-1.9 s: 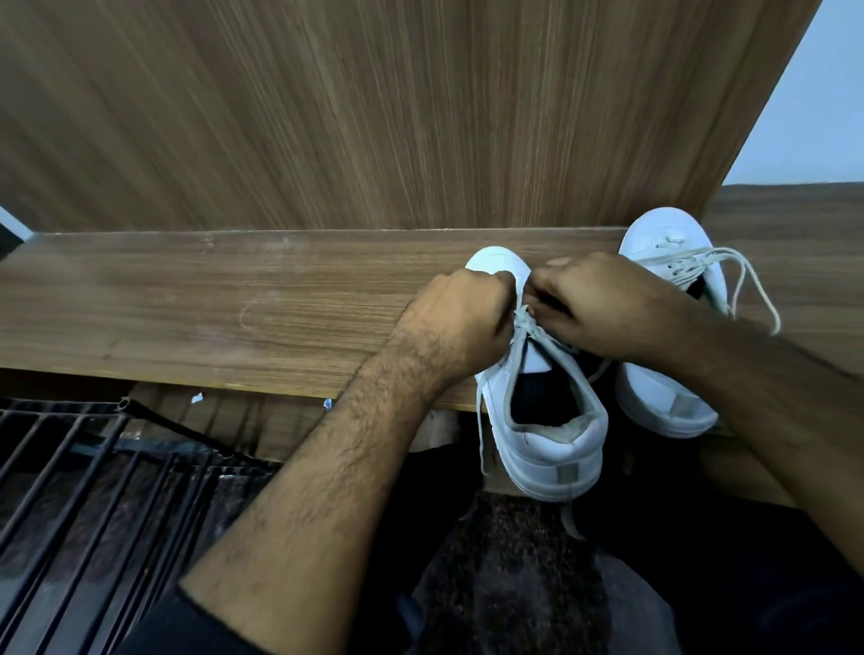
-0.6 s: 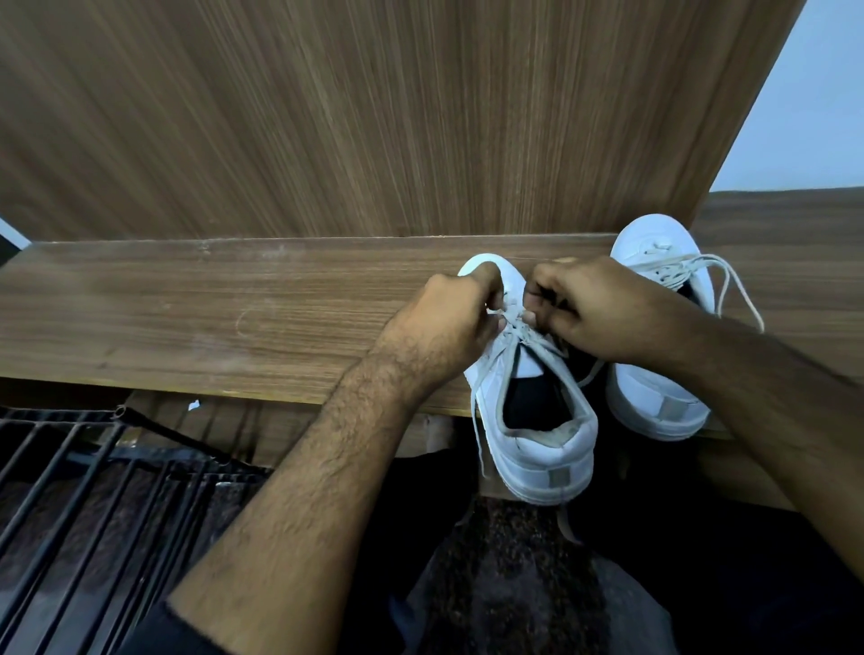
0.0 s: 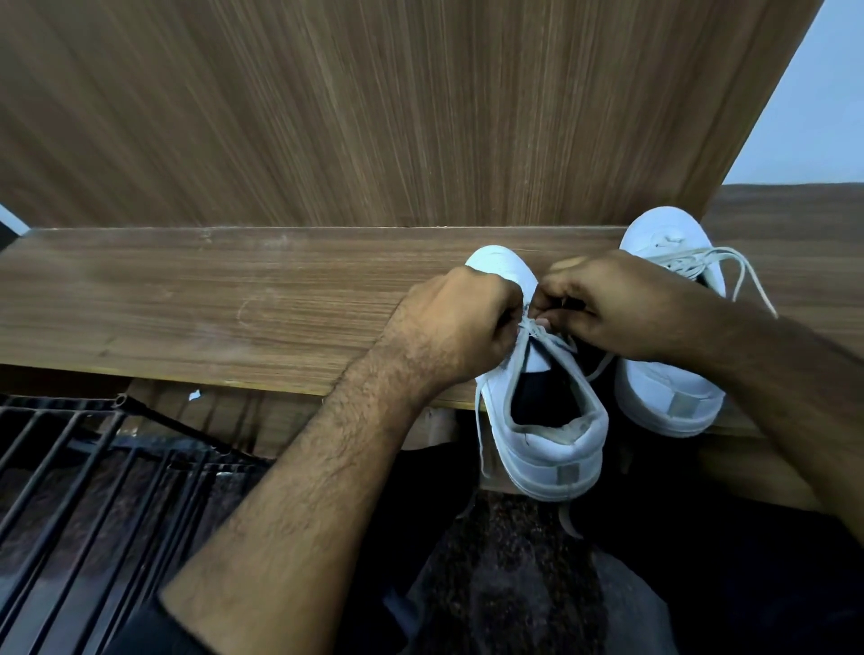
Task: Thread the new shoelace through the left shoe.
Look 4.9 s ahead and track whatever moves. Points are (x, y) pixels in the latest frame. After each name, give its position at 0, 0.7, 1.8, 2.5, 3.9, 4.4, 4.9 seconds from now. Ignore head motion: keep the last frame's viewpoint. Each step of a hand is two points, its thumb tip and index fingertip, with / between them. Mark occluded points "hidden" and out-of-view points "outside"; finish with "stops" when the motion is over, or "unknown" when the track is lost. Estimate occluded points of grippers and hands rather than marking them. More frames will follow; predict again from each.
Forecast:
white shoelace: (529, 328) (526, 322) (529, 331) (529, 322) (525, 313) (525, 311) (535, 311)
left hand: (510, 317)/(509, 319) (516, 318)/(506, 318) (519, 352)/(503, 356) (484, 311)/(477, 310) (492, 275)/(488, 243) (490, 277)/(486, 259) (527, 310)/(524, 282)
right hand: (538, 320)/(532, 318) (537, 313)/(545, 318) (541, 347)/(553, 350) (574, 289)/(565, 286) (520, 285)/(514, 278) (519, 281)/(507, 272) (538, 269)/(536, 271)

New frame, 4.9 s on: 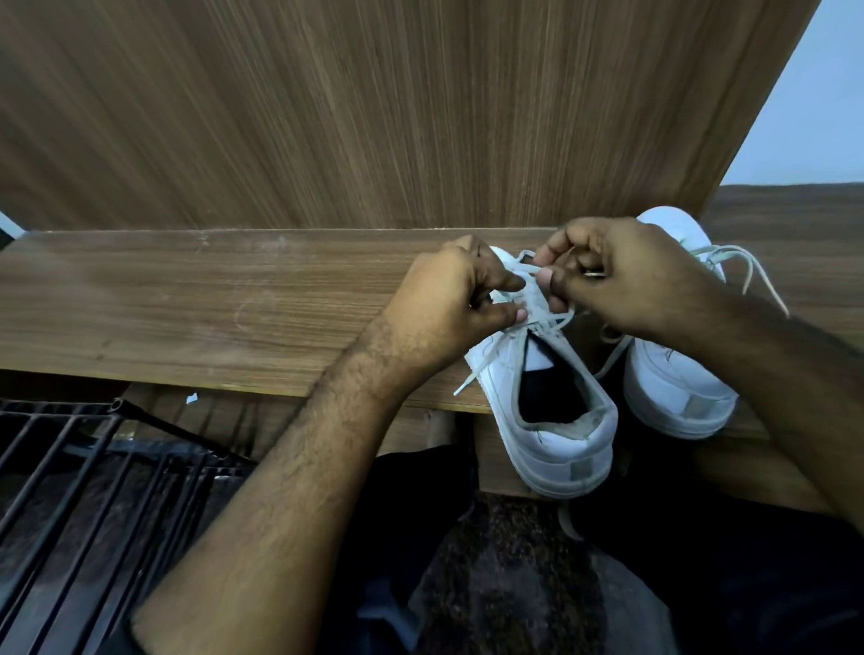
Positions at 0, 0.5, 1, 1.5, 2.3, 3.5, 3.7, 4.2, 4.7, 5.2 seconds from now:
white sneaker: (540, 380) (542, 381) (543, 381) (540, 379) (537, 378) (542, 377) (532, 368) (534, 377) (531, 375) (519, 376)
white shoelace: (535, 313) (545, 308) (540, 311) (535, 310) (527, 310) (519, 276) (520, 306) (550, 303) (527, 309) (520, 320)
left hand: (527, 312)/(524, 284) (534, 303)/(531, 266) (532, 275)/(522, 303) (496, 249)/(475, 280) (481, 281)/(454, 305) (472, 240)/(482, 250) (454, 251)/(458, 254) (571, 307)/(547, 328) (526, 273)/(532, 295) (526, 295)/(507, 293)
right hand: (538, 271)/(536, 273) (562, 264)/(550, 272) (554, 256)/(578, 306) (580, 283)/(611, 321) (602, 275)/(564, 255) (554, 202)/(540, 212) (582, 238)/(571, 257) (549, 213)/(532, 236) (510, 259)/(513, 236) (532, 296)/(536, 305)

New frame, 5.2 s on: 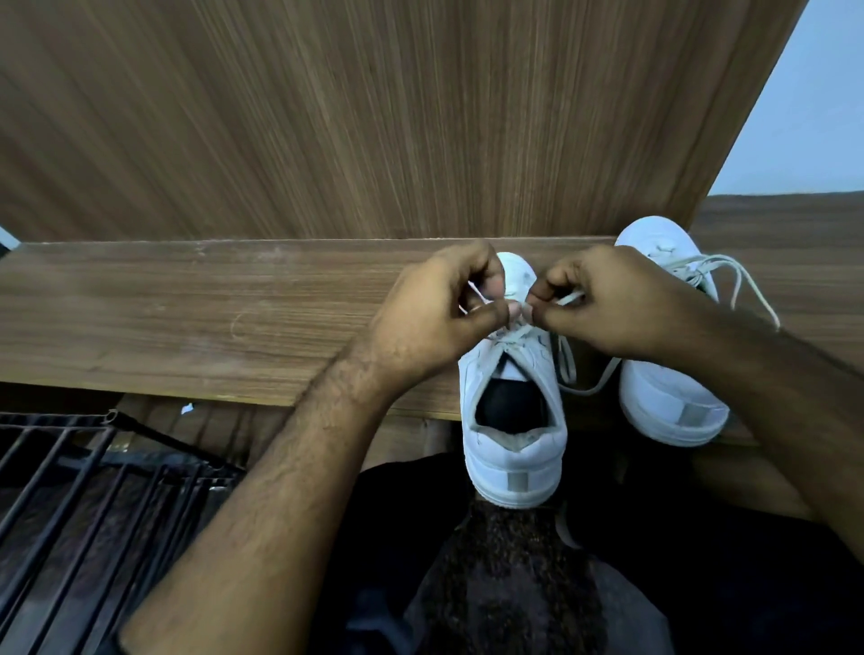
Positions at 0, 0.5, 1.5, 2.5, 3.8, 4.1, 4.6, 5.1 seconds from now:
left hand: (517, 306)/(498, 305) (497, 284)/(466, 319) (508, 306)/(476, 317) (505, 254)/(492, 301) (505, 320)/(486, 327) (508, 313)/(493, 315) (517, 324)/(497, 335) (505, 326)/(484, 338)
right hand: (523, 307)/(527, 315) (549, 326)/(588, 338) (560, 337)/(561, 326) (510, 271)/(527, 295) (529, 306)/(531, 325) (509, 309)/(512, 328) (504, 313)/(505, 327) (495, 310)/(498, 334)

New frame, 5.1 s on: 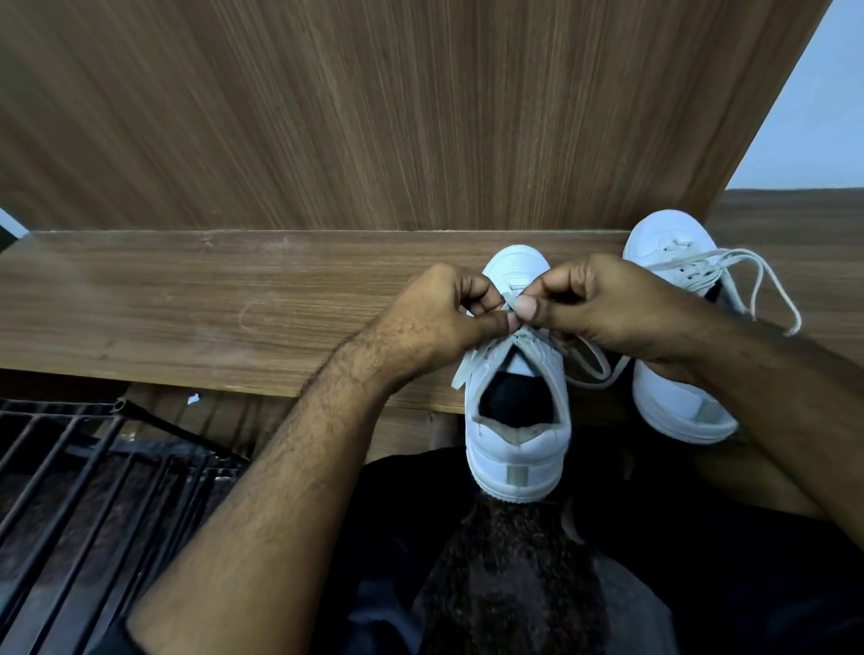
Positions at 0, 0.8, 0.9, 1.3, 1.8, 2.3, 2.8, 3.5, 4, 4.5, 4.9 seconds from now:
white shoelace: (518, 323) (515, 323) (515, 314) (518, 303) (520, 310) (514, 314) (518, 311) (514, 327) (520, 325) stops
left hand: (519, 318)/(498, 330) (512, 306)/(497, 313) (502, 290)/(485, 303) (447, 224)/(448, 236) (516, 326)/(501, 333) (508, 320)/(497, 330) (511, 321)/(500, 327) (494, 299)/(481, 322) (467, 302)/(453, 328) (454, 312)/(432, 335) (444, 311)/(423, 331)
right hand: (511, 302)/(513, 327) (511, 298)/(516, 319) (517, 331)/(522, 315) (525, 339)/(546, 340) (534, 308)/(532, 302) (524, 304)/(514, 306) (542, 260)/(521, 257) (524, 292)/(509, 293) (542, 273)/(529, 277) (533, 307)/(539, 306) (542, 331)/(547, 325)

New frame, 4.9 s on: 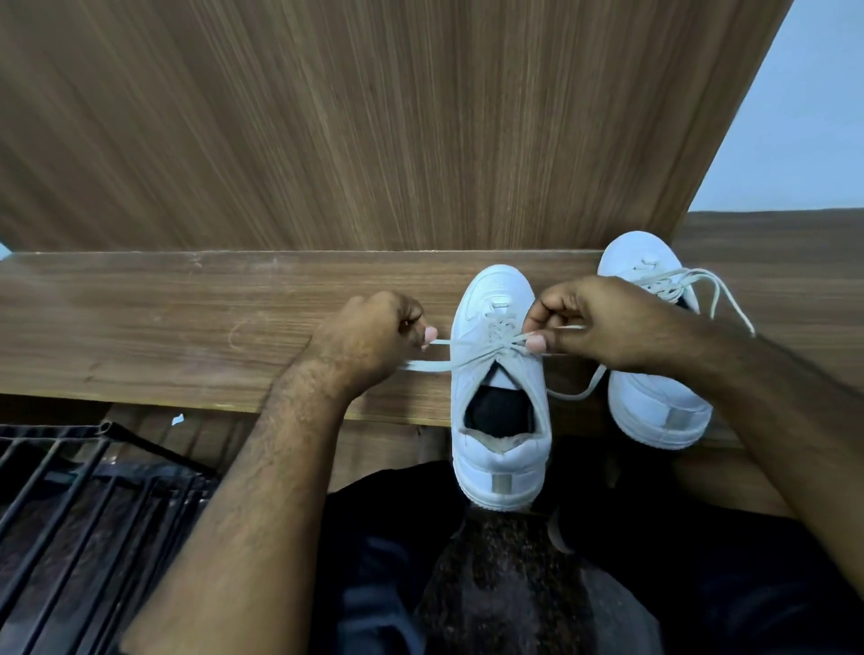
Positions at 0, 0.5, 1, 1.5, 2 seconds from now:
white sneaker: (499, 389) (511, 395) (496, 371) (134, 347) outside
white sneaker: (653, 342) (670, 344) (614, 355) (241, 293) outside
white shoelace: (506, 343) (540, 344) stops
left hand: (432, 329)/(412, 348) (551, 345)/(516, 359) (479, 420)/(490, 390) (230, 390)/(211, 368) outside
right hand: (525, 347)/(529, 341) (638, 375)/(665, 369) (601, 406)/(602, 415) (313, 349)/(314, 348) outside

